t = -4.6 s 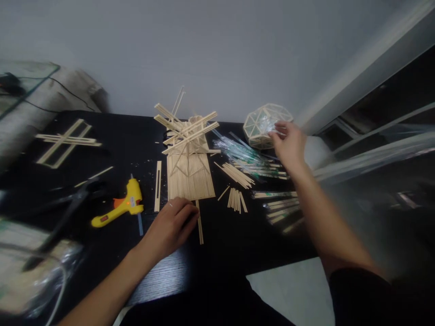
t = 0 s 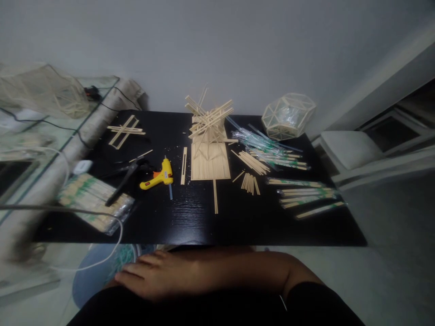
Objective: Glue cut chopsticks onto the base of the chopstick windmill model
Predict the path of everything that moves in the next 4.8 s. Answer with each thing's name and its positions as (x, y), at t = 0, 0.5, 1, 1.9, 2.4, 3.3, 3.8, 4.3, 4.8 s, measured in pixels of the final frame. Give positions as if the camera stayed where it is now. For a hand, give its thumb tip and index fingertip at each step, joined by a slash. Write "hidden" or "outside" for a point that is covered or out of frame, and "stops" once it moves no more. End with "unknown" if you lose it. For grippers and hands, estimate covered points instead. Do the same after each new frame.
cut wooden chopstick: hidden hidden hidden (248, 155) (222, 192) (221, 199) (222, 199) (225, 188) (224, 188)
right hand: (133, 288)/(121, 279) (133, 290)/(118, 279) (209, 195)/(206, 195) (253, 160)/(250, 157) (227, 196)/(215, 186) (224, 194)/(218, 194) (222, 194)/(219, 194) (228, 190)/(224, 189) (221, 182)/(218, 176)

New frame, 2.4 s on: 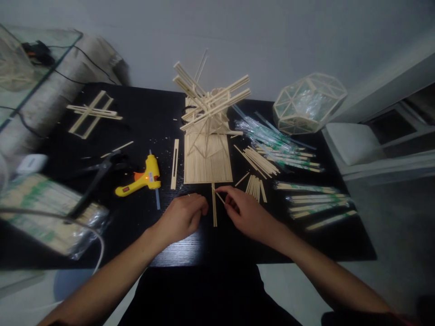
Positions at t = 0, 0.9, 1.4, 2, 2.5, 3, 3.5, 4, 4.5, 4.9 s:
yellow hot glue gun: (145, 178) (145, 178) (145, 178) (151, 173) (151, 169) (149, 150) (152, 147) stops
black cutting pliers: (92, 188) (92, 188) (92, 188) (92, 188) (92, 188) (92, 188) (92, 188) (94, 176) (90, 161) (193, 177)
left hand: (197, 208)/(204, 215) (198, 210)/(206, 217) (199, 210)/(206, 217) (144, 190)/(150, 184) (140, 182)/(138, 177) (139, 161)/(132, 157) (147, 158)/(140, 153) (109, 189)/(87, 166) (92, 178)/(84, 160) (180, 188)/(184, 170)
right hand: (228, 204)/(214, 191) (224, 200)/(217, 201) (222, 201)/(219, 200) (229, 196)/(224, 194) (222, 189)/(218, 179) (222, 188)/(220, 172) (219, 192)/(219, 177) (218, 192)/(222, 177) (218, 193)/(219, 177) (221, 191)/(220, 178)

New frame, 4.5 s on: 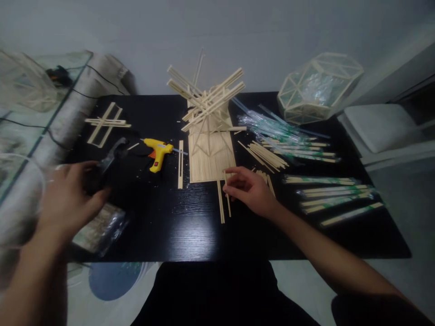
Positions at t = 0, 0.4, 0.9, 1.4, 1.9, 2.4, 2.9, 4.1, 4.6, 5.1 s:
black cutting pliers: (105, 167) (197, 176) (208, 179) (207, 180) (207, 180) (207, 179) (199, 170) (202, 174) stops
cut wooden chopstick: (228, 195) (232, 192) (236, 196) (238, 195) (238, 196) (238, 194) (228, 200) (222, 202) stops
cut wooden chopstick: hidden hidden hidden hidden hidden hidden hidden (260, 152) (250, 169) (234, 195)
left hand: (108, 182)/(101, 167) (186, 187)/(189, 170) (196, 189)/(201, 175) (196, 192)/(202, 178) (197, 191)/(201, 179) (197, 191)/(201, 178) (204, 183)/(196, 188) (205, 184)/(200, 188) stops
right hand: (223, 190)/(223, 174) (226, 188)/(224, 175) (227, 185)/(227, 187) (227, 184)/(227, 186) (227, 184)/(227, 185) (227, 183)/(225, 180) (225, 188)/(228, 177) (270, 166)/(265, 159) (260, 182)/(254, 171) (240, 207)/(233, 200)

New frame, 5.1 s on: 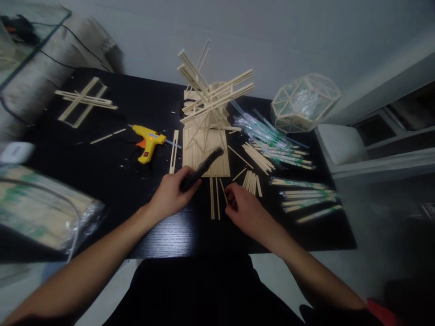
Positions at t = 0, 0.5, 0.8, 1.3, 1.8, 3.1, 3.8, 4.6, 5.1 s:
black cutting pliers: (200, 170) (202, 170) (201, 170) (202, 171) (204, 174) (204, 175) (202, 172) (205, 159) (226, 156)
cut wooden chopstick: (217, 198) (217, 198) (217, 198) (217, 198) (217, 198) (219, 196) (218, 188) (234, 187) (233, 179)
cut wooden chopstick: (224, 193) (219, 199) (217, 199) (216, 199) (216, 198) (217, 198) (219, 187) (233, 184) (229, 176)
left hand: (199, 181)/(194, 184) (199, 182)/(194, 184) (199, 181)/(194, 183) (199, 183)/(194, 184) (201, 185)/(197, 184) (205, 186)/(196, 180) (201, 183)/(194, 179) (211, 179)/(205, 172) (230, 176)/(221, 167)
right hand: (229, 204)/(223, 197) (225, 223)/(217, 208) (221, 220)/(214, 206) (218, 222)/(212, 205) (215, 220)/(211, 205) (215, 216)/(212, 203) (223, 193)/(219, 192) (229, 182)/(227, 180) (223, 179)/(221, 176)

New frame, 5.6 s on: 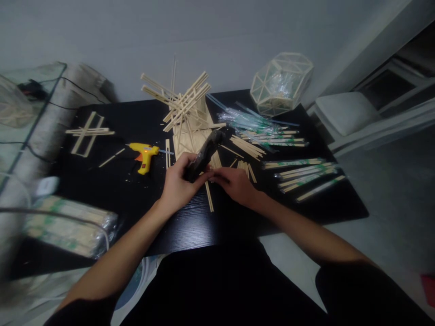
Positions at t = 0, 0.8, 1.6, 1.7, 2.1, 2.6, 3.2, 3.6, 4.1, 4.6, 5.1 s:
black cutting pliers: (203, 157) (200, 157) (185, 174) (187, 177) (193, 179) (194, 179) (193, 179) (177, 177) (189, 181) (195, 182) (197, 184)
cut wooden chopstick: (213, 172) (212, 172) (207, 165) (210, 169) (213, 171) (213, 172) (211, 180) (210, 185) (210, 185) (213, 182) (214, 185)
cut wooden chopstick: (214, 171) (213, 171) (209, 163) (211, 167) (215, 169) (215, 170) (223, 178) (228, 184) (214, 181) stops
left hand: (213, 173)/(202, 166) (212, 173)/(201, 167) (182, 185)/(177, 168) (179, 188)/(176, 170) (178, 192)/(180, 173) (175, 195)/(178, 186) (169, 194)/(176, 188) (171, 186)/(174, 176) (191, 188)/(184, 195) (196, 188)/(191, 191) (197, 191)/(192, 195)
right hand: (210, 178)/(206, 176) (210, 180)/(205, 178) (209, 180)/(206, 181) (208, 180)/(207, 181) (209, 180)/(211, 183) (208, 180)/(209, 183) (207, 181)/(208, 183) (222, 184)/(218, 180) (213, 182)/(210, 183) (209, 181)/(207, 185) (209, 182)/(209, 192)

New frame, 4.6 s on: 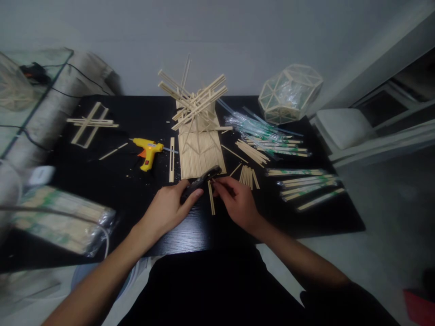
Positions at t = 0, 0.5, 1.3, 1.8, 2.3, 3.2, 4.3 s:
black cutting pliers: (199, 183) (201, 185) (203, 187) (198, 188) (184, 180) stops
cut wooden chopstick: (217, 185) (218, 188) (220, 190) (219, 192) (225, 190) (220, 196) (212, 195)
cut wooden chopstick: (220, 183) (220, 185) (223, 187) (221, 185) (229, 181) (220, 193) (214, 194)
left hand: (200, 189)/(193, 192) (202, 193)/(194, 196) (203, 195)/(195, 199) (200, 193)/(192, 203) (188, 185)/(180, 196) stops
right hand: (214, 183)/(211, 187) (216, 185)/(214, 195) (217, 185)/(215, 198) (216, 187)/(213, 198) (228, 184)/(227, 184) (228, 217)/(216, 206) (216, 215)/(212, 205)

